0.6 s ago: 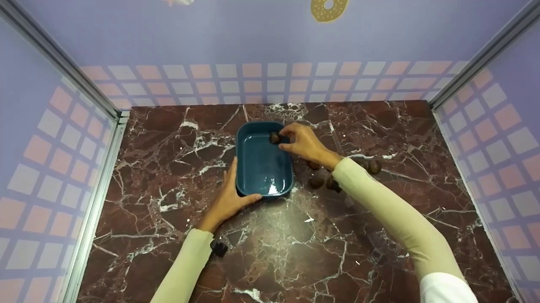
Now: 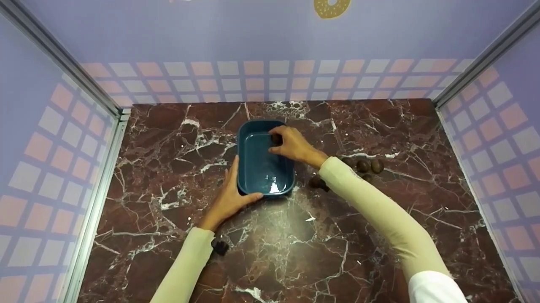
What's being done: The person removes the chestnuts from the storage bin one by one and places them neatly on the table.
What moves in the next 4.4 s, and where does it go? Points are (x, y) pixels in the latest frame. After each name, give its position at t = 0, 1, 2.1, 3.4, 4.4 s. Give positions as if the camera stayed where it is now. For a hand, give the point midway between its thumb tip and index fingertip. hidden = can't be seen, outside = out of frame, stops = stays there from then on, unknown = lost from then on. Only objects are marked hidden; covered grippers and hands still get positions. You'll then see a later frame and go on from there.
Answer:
dark brown chestnut: (276, 139) (273, 150) (276, 150) (319, 158) (379, 168)
right hand: (266, 139) (266, 150) (266, 152) (316, 156) (373, 164)

